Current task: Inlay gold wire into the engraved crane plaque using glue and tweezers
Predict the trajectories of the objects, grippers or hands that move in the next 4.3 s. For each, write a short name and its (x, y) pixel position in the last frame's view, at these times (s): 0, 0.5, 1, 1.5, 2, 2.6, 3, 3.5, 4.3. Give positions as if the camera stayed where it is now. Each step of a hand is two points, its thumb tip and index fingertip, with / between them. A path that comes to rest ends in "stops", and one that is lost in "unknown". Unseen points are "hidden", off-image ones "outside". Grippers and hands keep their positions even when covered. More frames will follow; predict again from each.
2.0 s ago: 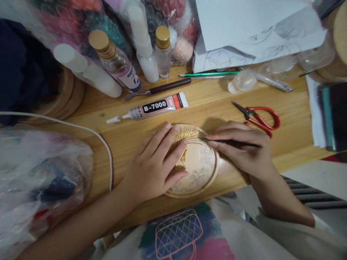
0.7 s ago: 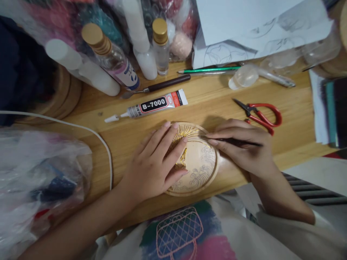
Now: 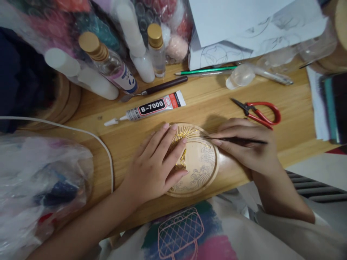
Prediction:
black tweezers: (235, 140) (234, 140) (239, 138) (238, 139) (238, 140) (265, 133) (246, 137) (238, 141) (239, 142)
right hand: (211, 142)/(209, 137) (212, 142)/(209, 137) (215, 140)/(214, 138) (215, 141)/(211, 139) (216, 141)/(213, 139) (230, 131)/(235, 121) (219, 137)/(220, 134) (216, 143)/(215, 140) (216, 144)/(214, 140)

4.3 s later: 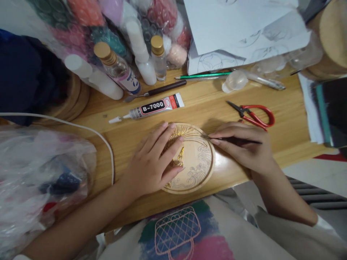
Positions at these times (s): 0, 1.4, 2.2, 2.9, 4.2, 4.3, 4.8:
black tweezers: (232, 140) (233, 141) (251, 136) (234, 138) (233, 139) (236, 137) (249, 139)
left hand: (180, 164)/(182, 140) (182, 165)/(181, 140) (184, 161)/(180, 133) (193, 167)/(191, 136) (191, 165)/(191, 136) (190, 165)/(191, 136) (190, 166)/(194, 139)
right hand: (212, 142)/(209, 139) (212, 142)/(210, 139) (216, 136)/(220, 130) (208, 141)/(209, 139) (208, 141)/(209, 139) (209, 139)/(210, 137) (223, 131)/(217, 126)

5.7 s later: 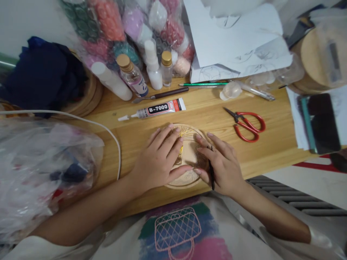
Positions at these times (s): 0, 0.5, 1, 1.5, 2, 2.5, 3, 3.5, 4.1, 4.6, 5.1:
black tweezers: (211, 168) (210, 167) (209, 167) (209, 165) (209, 166) (215, 169) (203, 166) (198, 167) (220, 166) (211, 168) (210, 167)
left hand: (189, 167)/(182, 142) (189, 166)/(182, 141) (190, 164)/(181, 140) (192, 162)/(182, 140) (191, 162)/(182, 141) (190, 161)/(182, 141) (189, 160)/(182, 140) (189, 160)/(182, 140) (189, 163)/(184, 139) (191, 162)/(188, 137) (192, 163)/(188, 137)
right hand: (195, 168)/(196, 151) (194, 168)/(196, 151) (193, 167)/(195, 151) (192, 168)/(194, 149) (193, 167)/(193, 150) (199, 166)/(197, 152) (191, 163)/(185, 148) (186, 166)/(183, 150) (204, 161)/(202, 148) (197, 164)/(195, 151) (196, 165)/(194, 150)

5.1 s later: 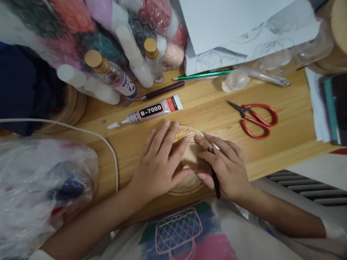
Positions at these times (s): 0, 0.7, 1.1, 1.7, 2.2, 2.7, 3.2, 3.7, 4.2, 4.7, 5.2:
black tweezers: (214, 173) (220, 175) (211, 176) (208, 174) (229, 178) (224, 178) (218, 175) (218, 175) (268, 160) (290, 246) hidden
left hand: (194, 169)/(188, 139) (186, 167)/(183, 148) (187, 165)/(181, 146) (189, 166)/(183, 146) (188, 165)/(183, 146) (190, 166)/(188, 141) (191, 165)/(187, 142) (191, 165)/(186, 142) (175, 156)/(179, 141) unknown
right hand: (199, 172)/(196, 154) (203, 176)/(199, 158) (194, 178)/(191, 160) (192, 174)/(188, 158) (210, 170)/(204, 159) (206, 168)/(203, 157) (202, 164)/(199, 156) (202, 166)/(199, 156) (238, 151)/(239, 145) unknown

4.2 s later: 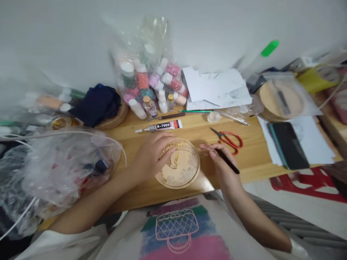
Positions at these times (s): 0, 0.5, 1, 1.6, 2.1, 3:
black tweezers: (224, 158) (213, 172) (224, 234) outside outside (226, 208)
left hand: (174, 149)/(177, 142) (199, 179)/(203, 176) (203, 255)/outside outside (199, 259)/outside (188, 190)/(194, 195)
right hand: (210, 153)/(210, 150) (221, 175)/(213, 169) (234, 243)/(219, 232) outside/(212, 250) outside (231, 216)/(215, 197)

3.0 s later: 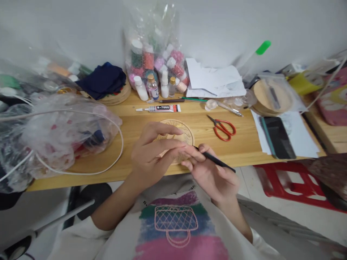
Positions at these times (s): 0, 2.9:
black tweezers: (214, 159) (200, 111)
right hand: (218, 166)/(205, 151) (188, 106)/(189, 113)

